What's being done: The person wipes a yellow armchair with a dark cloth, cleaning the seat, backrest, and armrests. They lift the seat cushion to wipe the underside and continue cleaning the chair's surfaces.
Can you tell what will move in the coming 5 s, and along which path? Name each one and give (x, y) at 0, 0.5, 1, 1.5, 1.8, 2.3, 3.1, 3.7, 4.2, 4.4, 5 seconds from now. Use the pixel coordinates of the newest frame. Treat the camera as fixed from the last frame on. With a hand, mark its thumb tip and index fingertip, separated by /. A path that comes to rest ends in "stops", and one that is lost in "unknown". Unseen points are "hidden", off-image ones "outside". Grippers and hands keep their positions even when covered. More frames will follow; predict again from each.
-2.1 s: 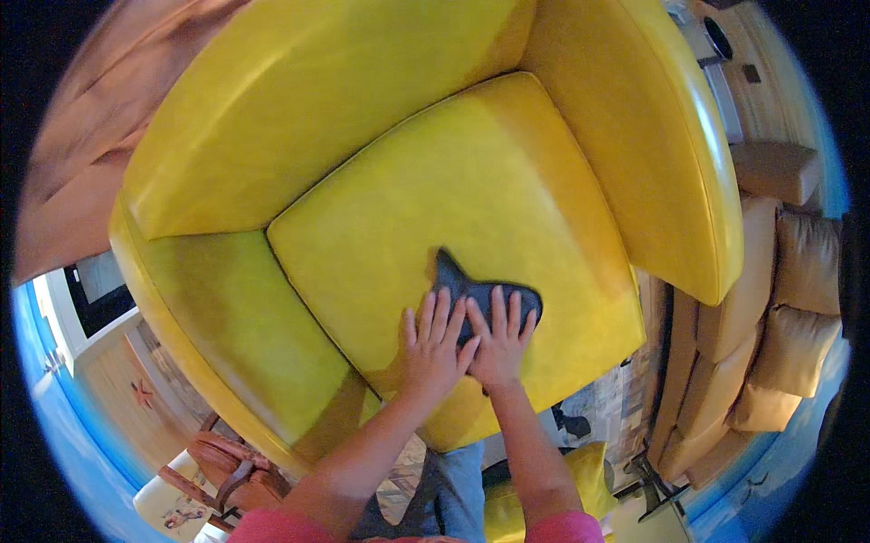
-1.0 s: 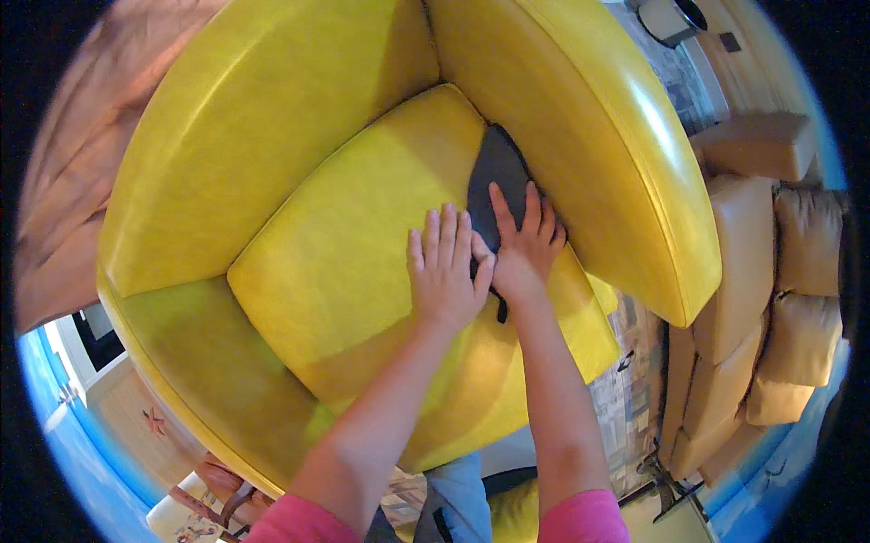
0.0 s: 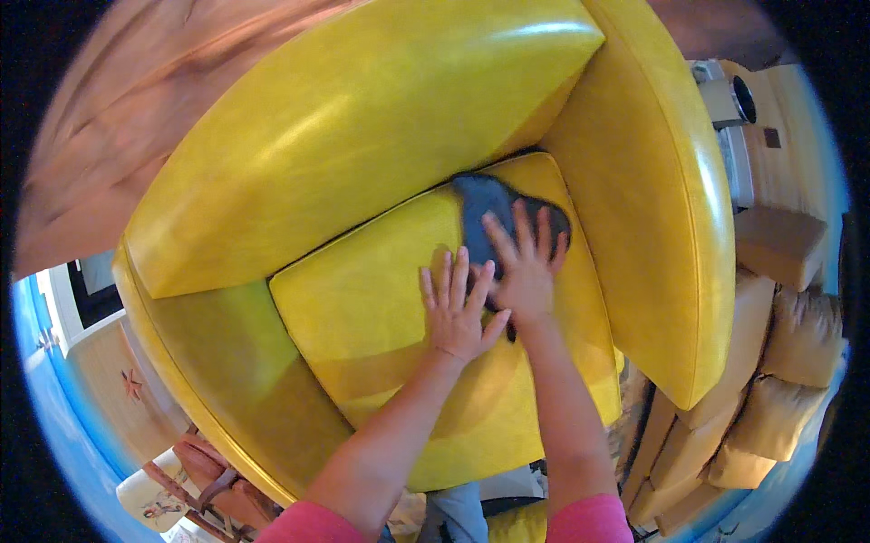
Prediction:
dark gray cloth: (508, 225) (471, 213) (357, 280) (479, 320) (472, 384) (519, 416) (450, 442) (443, 475) outside outside hidden
yellow seat cushion: (455, 319) (455, 319) (455, 319) (455, 319) (455, 319) (455, 319) (455, 319) (472, 367) (472, 366) (467, 339) (357, 279)
left hand: (503, 310)/(483, 261) (484, 316)/(440, 260) (373, 330)/(336, 301) (470, 381)/(449, 342) (453, 432)/(442, 395) (436, 442)/(430, 405) (419, 423)/(413, 379) (409, 475)/(399, 433) outside/(208, 488) (189, 521)/(148, 471) unknown
right hand: (481, 260)/(493, 215) (429, 229)/(450, 195) (353, 321)/(332, 288) (453, 354)/(454, 324) (443, 404)/(456, 381) (492, 415)/(529, 410) (480, 440)/(475, 418) (475, 468)/(467, 444) (313, 541)/(403, 541) outside unknown

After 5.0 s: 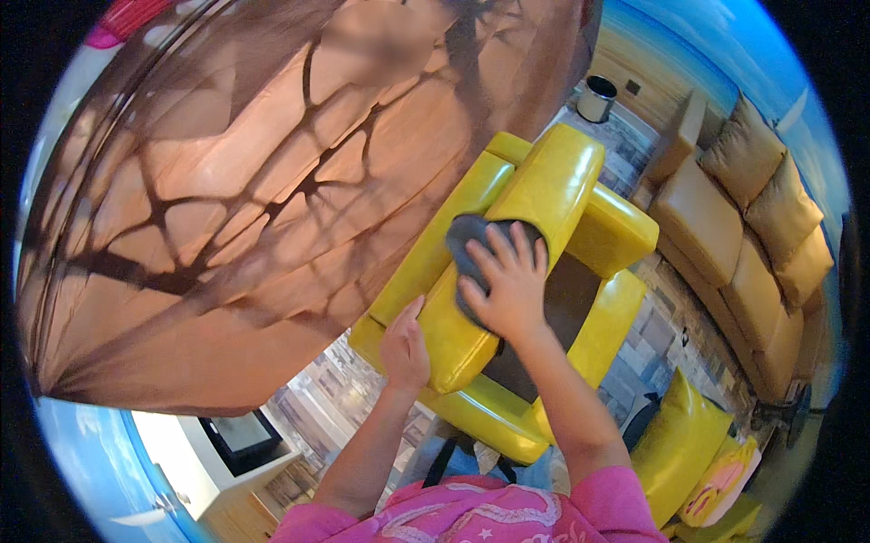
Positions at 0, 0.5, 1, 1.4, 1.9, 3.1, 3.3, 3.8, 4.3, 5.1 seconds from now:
dark gray cloth: (489, 261) (497, 232) (437, 317) (449, 275) (469, 292) (469, 199) (470, 189) (492, 223) (487, 199) (505, 139)
yellow seat cushion: (510, 251) (501, 242) (478, 242) (473, 246) (475, 252) (474, 250) (470, 246) (477, 251) (490, 248) (472, 253)
left hand: (413, 320)/(418, 301) (416, 294)/(410, 278) (390, 294)/(382, 281) (413, 288)/(408, 253) (417, 301)/(416, 258) (458, 285)/(437, 231) (453, 250)/(428, 204) (468, 247)/(446, 193) (484, 235)/(455, 182) (505, 212)/(497, 160)
right hand: (466, 290)/(471, 255) (472, 251)/(482, 221) (401, 340)/(441, 305) (412, 294)/(444, 273) (441, 298)/(471, 286) (440, 216)/(458, 184) (437, 207)/(460, 176) (465, 239)/(496, 219) (458, 226)/(475, 199) (499, 130)/(512, 123)

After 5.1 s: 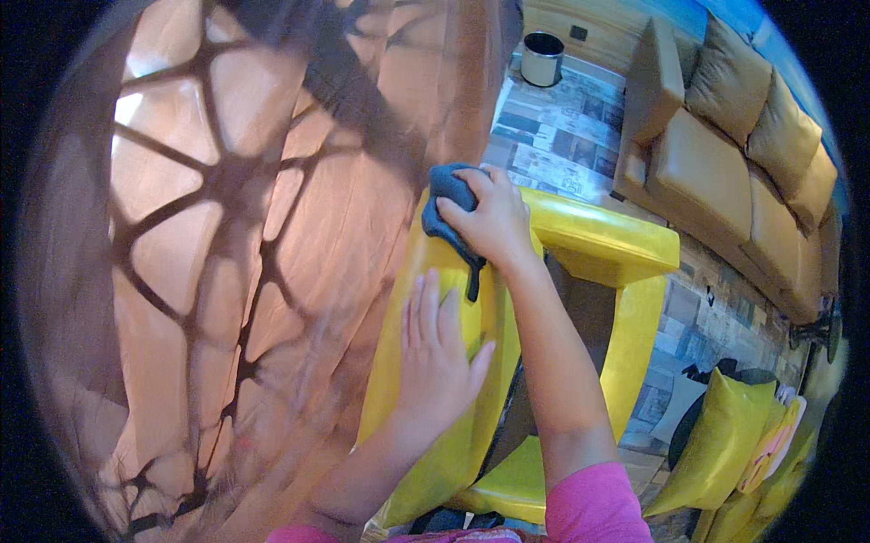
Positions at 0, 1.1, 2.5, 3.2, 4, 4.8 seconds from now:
dark gray cloth: (455, 213) (476, 361) (540, 376) (529, 399) (501, 362) (554, 300)
yellow seat cushion: (462, 360) (457, 335) (407, 333) (411, 332) (414, 336) (419, 335)
left hand: (488, 346)/(455, 280) (490, 442)/(477, 418) (503, 461)/(498, 432) (520, 452)/(509, 420) (535, 420)/(512, 391) (546, 407)/(521, 377)
right hand: (442, 206)/(457, 179) (447, 405)/(461, 377) (520, 394)/(528, 380) (509, 404)/(518, 392) (496, 397)/(498, 375) (540, 327)/(545, 305)

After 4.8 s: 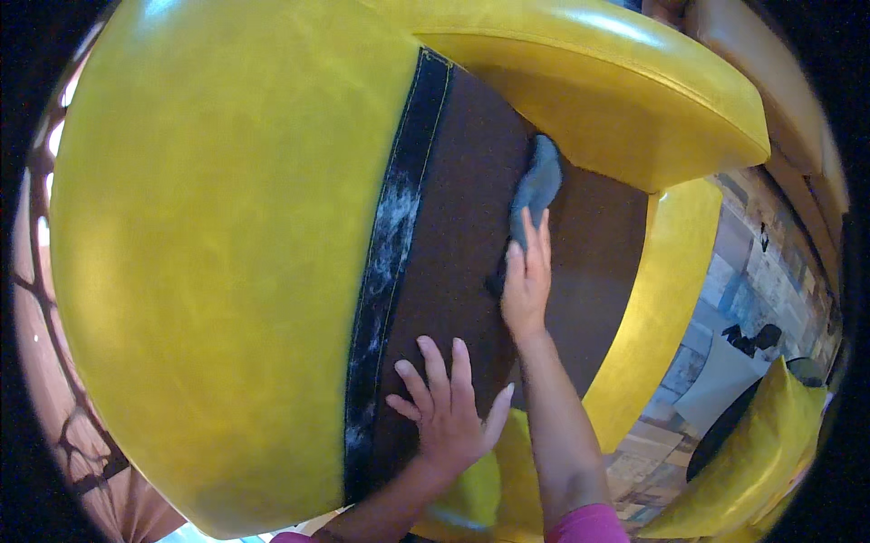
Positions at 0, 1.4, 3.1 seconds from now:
dark gray cloth: (534, 201) (542, 257) (547, 337)
yellow seat cushion: (340, 258) (296, 250) (296, 250)
left hand: (508, 393)/(454, 343) (543, 361)/(525, 315) (533, 421)/(518, 389)
right hand: (507, 249)/(517, 210) (516, 283)/(532, 255) (542, 365)/(544, 342)

